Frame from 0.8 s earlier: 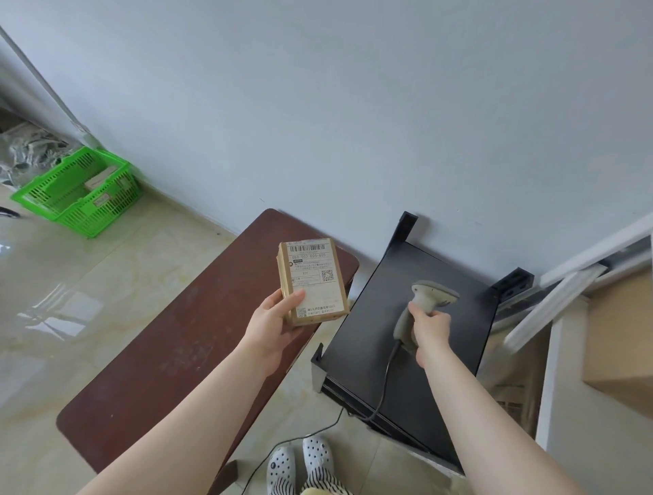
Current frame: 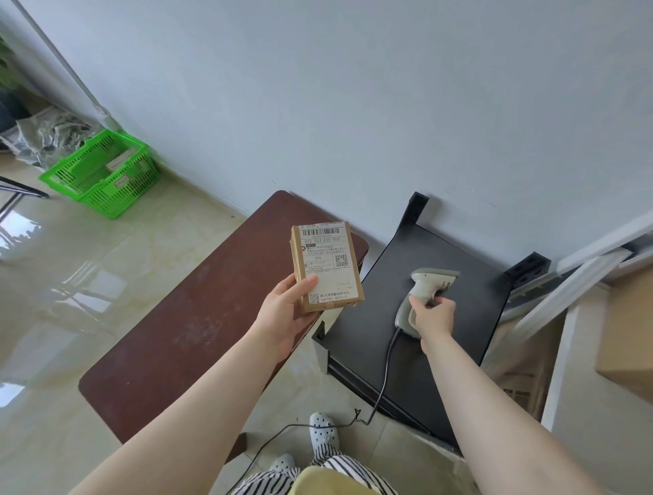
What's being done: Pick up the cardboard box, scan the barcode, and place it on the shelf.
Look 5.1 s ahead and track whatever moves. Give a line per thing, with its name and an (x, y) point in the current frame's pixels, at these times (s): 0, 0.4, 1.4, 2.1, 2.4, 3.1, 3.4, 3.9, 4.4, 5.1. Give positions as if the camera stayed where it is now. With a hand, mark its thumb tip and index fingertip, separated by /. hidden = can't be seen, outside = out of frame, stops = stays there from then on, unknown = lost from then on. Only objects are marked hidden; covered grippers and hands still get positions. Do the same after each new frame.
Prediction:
small cardboard box with shipping label: (326, 265) (332, 291) outside outside outside outside outside outside stops
left hand: (315, 281)/(316, 271) (318, 308)/(323, 294) outside outside outside outside outside outside outside outside
right hand: (412, 296)/(430, 302) (369, 290)/(364, 293) outside outside outside outside outside outside outside outside

